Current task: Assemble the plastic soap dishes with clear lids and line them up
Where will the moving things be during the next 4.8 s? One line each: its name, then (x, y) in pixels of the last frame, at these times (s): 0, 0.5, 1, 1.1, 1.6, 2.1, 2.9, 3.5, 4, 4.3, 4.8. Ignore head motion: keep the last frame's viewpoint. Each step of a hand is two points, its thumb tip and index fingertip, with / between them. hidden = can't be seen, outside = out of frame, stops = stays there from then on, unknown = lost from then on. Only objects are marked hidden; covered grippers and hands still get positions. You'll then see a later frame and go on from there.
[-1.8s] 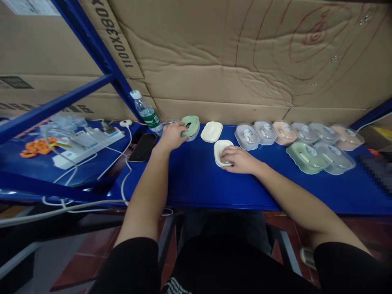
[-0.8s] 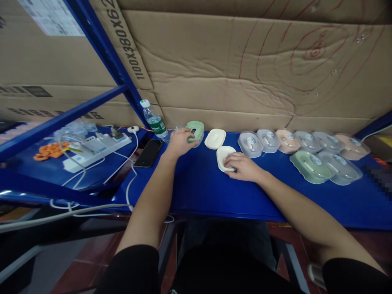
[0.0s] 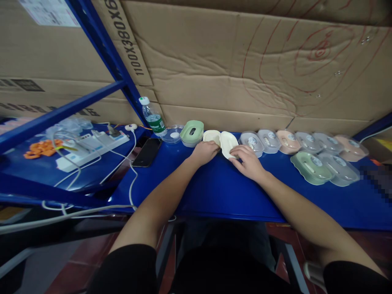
cream soap dish tray: (229, 145) (219, 135) (215, 122) (221, 123) (217, 138) (219, 138) (215, 136) stops
clear lid with round sticker: (252, 142) (252, 142) (252, 142) (252, 142) (250, 142) (251, 141) (247, 143) (250, 137) (203, 104) (169, 110) (171, 123)
gray slotted soap dish: (253, 148) (253, 148) (253, 148) (253, 148) (249, 148) (250, 147) (246, 148) stops
left hand: (218, 150)/(218, 152) (200, 131)/(201, 129) (216, 137)/(216, 138) (219, 140)/(218, 141) (219, 149)/(221, 145) (219, 149)/(218, 147) (215, 148)/(217, 145) (224, 149)/(228, 140) (199, 130)/(194, 123) (170, 125)/(164, 119) (173, 135)/(168, 134)
right hand: (230, 159)/(228, 157) (219, 148)/(218, 147) (220, 141)/(218, 140) (220, 142)/(218, 140) (247, 149)/(248, 141) (245, 153)/(247, 143) (245, 154)/(246, 145) (257, 143)/(254, 137) (253, 144)/(253, 137) (244, 150)/(244, 143) (246, 149)/(243, 145)

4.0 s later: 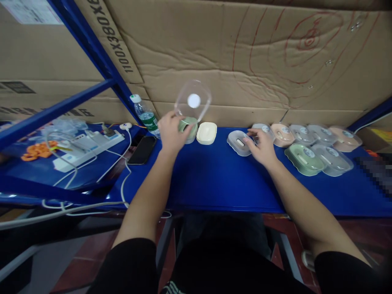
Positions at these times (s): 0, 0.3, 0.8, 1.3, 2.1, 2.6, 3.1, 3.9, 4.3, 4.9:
clear lid with round sticker: (194, 100) (161, 107) (163, 120) (165, 124) (167, 130) stops
gray slotted soap dish: (239, 143) (238, 143) (238, 143) (238, 142) (229, 148) (230, 148) (243, 142) (179, 109) (186, 123) (187, 124)
left hand: (192, 127)/(186, 120) (163, 123)/(157, 117) (167, 133)/(162, 132) (196, 131)/(192, 124) (227, 160)/(222, 135) (225, 164)/(224, 134) (223, 152)/(232, 143) (185, 126)/(181, 124) (190, 133)/(185, 132) (189, 133)/(185, 129)
right hand: (244, 138)/(245, 131) (237, 145)/(238, 138) (238, 144)/(237, 140) (235, 153)/(239, 140) (233, 155)/(235, 152) (233, 157)/(235, 151) (268, 127)/(252, 134) (235, 152)/(233, 148) (237, 153)/(236, 151) (238, 155)/(238, 155)

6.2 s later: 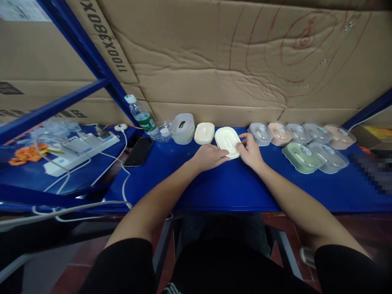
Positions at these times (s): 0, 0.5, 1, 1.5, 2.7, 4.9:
cream soap dish tray: (228, 142) (226, 130) (214, 136) (214, 122) (204, 131) (204, 131)
left hand: (228, 158)/(225, 153) (222, 148)/(218, 145) (227, 156)/(226, 146) (213, 136)/(213, 138) (207, 132)/(201, 131) unknown
right hand: (239, 144)/(240, 137) (233, 143)/(238, 131) (224, 156)/(219, 141) (228, 153)/(223, 137) (227, 155)/(223, 147) (242, 136)/(242, 133)

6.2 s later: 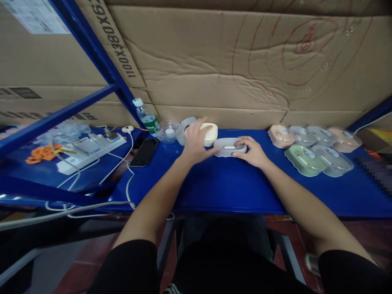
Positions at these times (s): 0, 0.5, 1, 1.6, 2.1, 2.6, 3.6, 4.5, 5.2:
gray slotted soap dish: (230, 147) (231, 148) (239, 146) (184, 112) (187, 122) (188, 121) (196, 121) (189, 125) (186, 125)
left hand: (219, 147)/(210, 127) (230, 163)/(227, 137) (229, 160)/(233, 141) (192, 127)/(186, 129) (192, 132)/(182, 125) (190, 133)/(185, 124) (189, 133)/(190, 126) (190, 136)/(180, 120) (190, 136)/(183, 124)

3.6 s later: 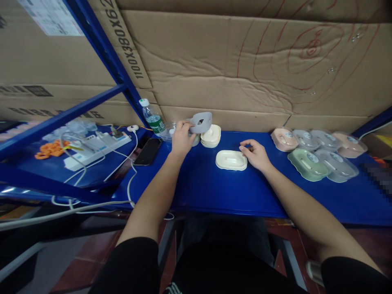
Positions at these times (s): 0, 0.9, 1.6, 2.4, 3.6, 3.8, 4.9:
gray slotted soap dish: (200, 123) (193, 126) (190, 125) stops
cream soap dish tray: (232, 160) (231, 160) (230, 160) (228, 140) (206, 133) (207, 134) (212, 133)
clear lid with round sticker: (284, 137) (284, 137) (284, 137) (284, 137) (284, 137) (284, 137) (259, 138)
pink slotted soap dish: (284, 143) (284, 143) (284, 143) (284, 143) (284, 143) (284, 143) (257, 143)
left hand: (193, 134)/(194, 127) (193, 137)/(184, 121) (193, 137)/(187, 125) (196, 135)/(187, 130) (198, 133)/(189, 126) (210, 138)/(210, 133) (211, 144)/(215, 138)
right hand: (239, 147)/(241, 146) (234, 157)/(233, 152) (233, 163)/(232, 152) (238, 156)/(243, 148) (205, 138)/(214, 127) (226, 132)/(231, 124) (255, 144)/(260, 134)

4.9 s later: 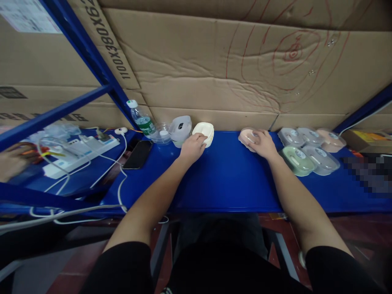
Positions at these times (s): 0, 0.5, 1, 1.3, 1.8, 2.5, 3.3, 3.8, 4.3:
clear lid with round sticker: (250, 136) (248, 133) (225, 143) (150, 110) (159, 129) (161, 130) (161, 130) (161, 130) hidden
pink slotted soap dish: (249, 141) (247, 141) (247, 141) (248, 142) (247, 140) (225, 149) (235, 147) (195, 111) (180, 122)
left hand: (204, 144)/(207, 138) (211, 146)/(212, 135) (215, 156)/(209, 143) (160, 125)/(147, 116) (162, 125)/(156, 120) (223, 154)/(216, 133) (222, 161)/(229, 145) (201, 134)/(189, 132) (184, 127)/(171, 122)
right hand: (247, 143)/(252, 133) (254, 130)/(250, 129) (249, 130)/(244, 132) (251, 138)/(255, 131) (246, 145)/(250, 138) (228, 155)/(224, 143) (255, 128)/(239, 141) (231, 147)/(234, 142) (237, 155)/(236, 157)

